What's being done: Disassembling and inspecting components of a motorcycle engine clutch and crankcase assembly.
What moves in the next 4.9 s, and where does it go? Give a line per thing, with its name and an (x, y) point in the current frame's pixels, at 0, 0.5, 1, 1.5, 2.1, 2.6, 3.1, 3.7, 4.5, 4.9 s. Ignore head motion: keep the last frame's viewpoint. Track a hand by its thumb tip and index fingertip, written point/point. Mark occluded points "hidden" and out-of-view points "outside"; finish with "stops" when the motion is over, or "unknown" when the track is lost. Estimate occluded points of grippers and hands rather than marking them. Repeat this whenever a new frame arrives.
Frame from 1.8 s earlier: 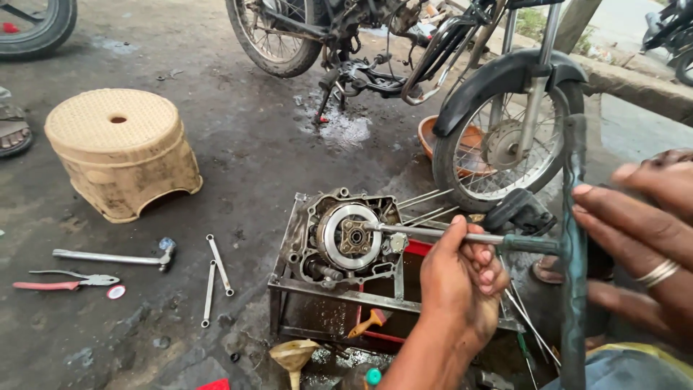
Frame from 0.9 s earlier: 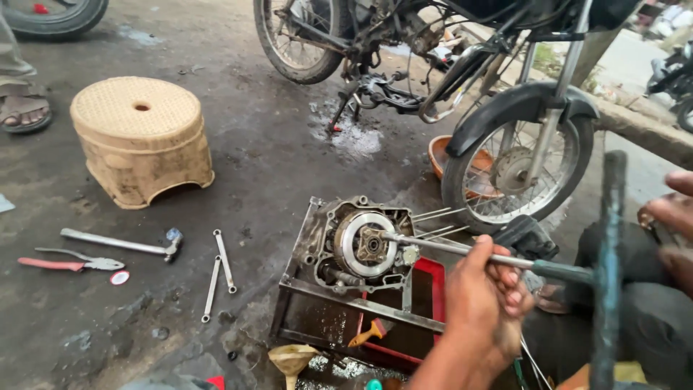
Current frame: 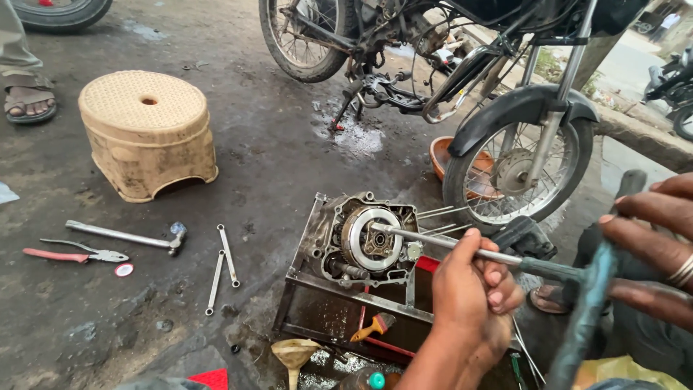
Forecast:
T-handle socket wrench: (525, 264) (532, 255) (525, 258) (529, 243) (519, 239) (525, 250) (517, 242) (508, 231) (504, 236) (510, 244)
left hand: (470, 233)/(489, 250) (473, 225)/(494, 240) (485, 233)/(503, 247) (488, 220)/(509, 239) (489, 218)/(508, 235) (487, 224)/(508, 239) (480, 219)/(502, 234) (466, 210)/(487, 226) (434, 210)/(456, 219) (437, 216)/(456, 222)
right hand: (606, 292)/(602, 219) (566, 299)/(573, 269) (603, 309)/(604, 246) outside/(599, 346) (654, 307)/(601, 269) (577, 291)/(583, 252) (562, 277)/(580, 230) (564, 231)/(611, 266) (581, 256)/(514, 240) (576, 278)/(519, 239)

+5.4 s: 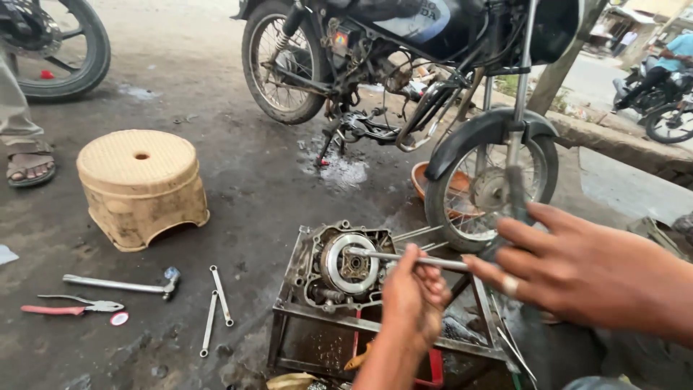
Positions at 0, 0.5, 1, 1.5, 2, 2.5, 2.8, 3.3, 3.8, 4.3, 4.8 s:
T-handle socket wrench: (468, 266) (485, 283) (480, 289) (479, 274) (477, 275) (483, 274) (486, 276) (485, 277) (486, 273) stops
left hand: (406, 245)/(420, 257) (424, 262)/(436, 273) (419, 265)/(437, 274) (443, 257)/(458, 269) (450, 259)/(460, 273) (449, 257)/(462, 271) (445, 256)/(457, 271) stops
right hand: (537, 284)/(474, 261) (548, 303)/(491, 272) (529, 304)/(486, 273) (586, 314)/(566, 300) (576, 359)/(505, 313) (576, 300)/(532, 262) (602, 360)/(586, 347) (585, 272)/(539, 240) (555, 251)/(593, 278) (531, 259)/(572, 269) (516, 287)/(520, 258)

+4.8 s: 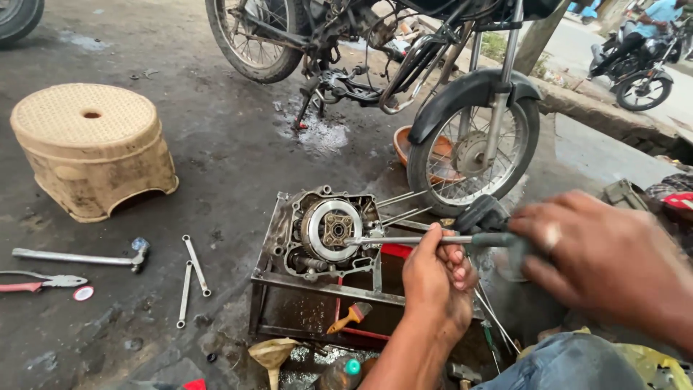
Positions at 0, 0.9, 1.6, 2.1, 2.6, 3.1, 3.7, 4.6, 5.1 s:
T-handle socket wrench: (478, 239) (481, 240) (475, 248) (467, 254) (477, 243) (474, 237) (471, 221) (467, 216) (477, 247)
left hand: (435, 226)/(450, 239) (435, 228)/(449, 242) (433, 228)/(448, 240) (431, 235)/(448, 244) (437, 221)/(455, 236) (432, 215)/(451, 229) (429, 211)/(446, 223) (418, 203)/(434, 213) (383, 221)/(391, 228)
right hand: (516, 258)/(520, 228) (560, 271)/(501, 274) (531, 258)/(506, 236) (536, 249)/(520, 243) (536, 271)/(477, 228) (530, 256)/(475, 223) (524, 271)/(521, 203) (477, 220)/(528, 238) (533, 266)/(486, 232)

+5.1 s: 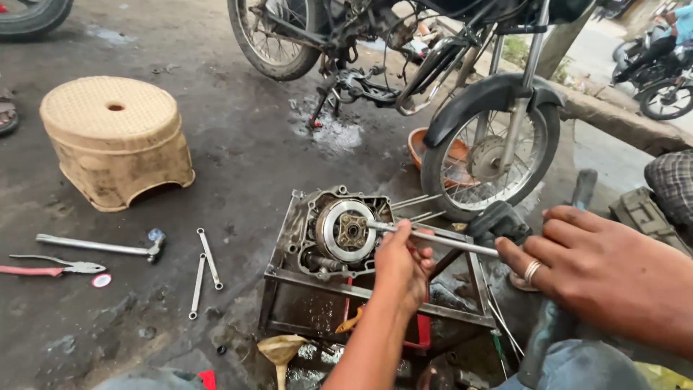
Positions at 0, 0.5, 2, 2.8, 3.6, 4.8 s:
T-handle socket wrench: (499, 253) (488, 236) (485, 257) (486, 259) (479, 261) (461, 256)
left hand: (403, 223)/(410, 231) (397, 222)/(410, 226) (423, 221)/(438, 223) (420, 231)/(426, 233) (435, 237)/(450, 253) (398, 227)/(419, 231)
right hand: (558, 276)/(510, 239) (542, 252)/(489, 227) (522, 283)/(501, 241) (555, 275)/(490, 237) (512, 294)/(492, 229) (476, 305)/(507, 273)

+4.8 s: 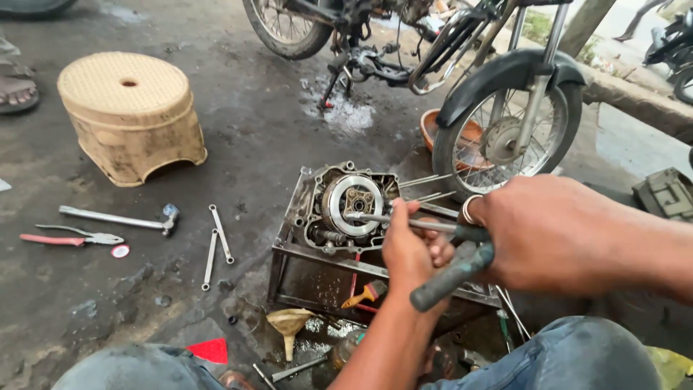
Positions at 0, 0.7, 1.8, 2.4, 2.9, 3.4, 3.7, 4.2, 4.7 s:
T-handle socket wrench: (460, 231) (454, 228) (482, 234) (478, 234) (479, 240) (479, 247) (461, 218) (457, 198) (444, 201)
left hand: (399, 203)/(420, 208) (394, 207)/(414, 204) (570, 333)/(491, 213) (562, 306)/(480, 192) (559, 289)/(488, 185) (557, 277)/(487, 187) (520, 280)/(440, 174) (434, 206)/(447, 177) (461, 215)/(422, 163)
right hand: (472, 276)/(505, 246) (527, 253)/(450, 232) (495, 244)/(504, 237) (488, 244)/(496, 228) (483, 252)/(496, 239) (474, 262)/(487, 244) (489, 269)/(489, 227) (510, 213)/(494, 207) (494, 203)/(475, 192)

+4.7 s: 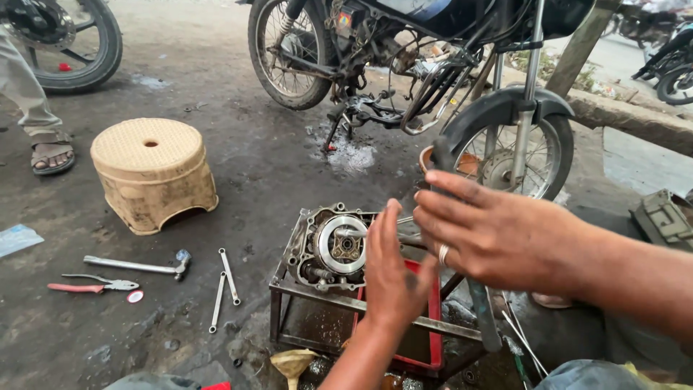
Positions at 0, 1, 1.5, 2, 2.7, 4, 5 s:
T-handle socket wrench: (417, 242) (422, 243) (425, 236) (445, 257) (441, 249) (455, 280) (446, 283)
left hand: (439, 254)/(393, 206) (457, 248)/(455, 193) (461, 279)/(411, 179) (421, 253)/(430, 223) (536, 326)/(453, 228) (445, 282)/(452, 252) (520, 359)/(470, 262)
right hand: (463, 243)/(444, 232) (460, 274)/(475, 261) (453, 260)/(469, 245) (474, 273)/(477, 259) (485, 263)/(477, 252) (480, 300)/(478, 275) (473, 312)/(470, 295)

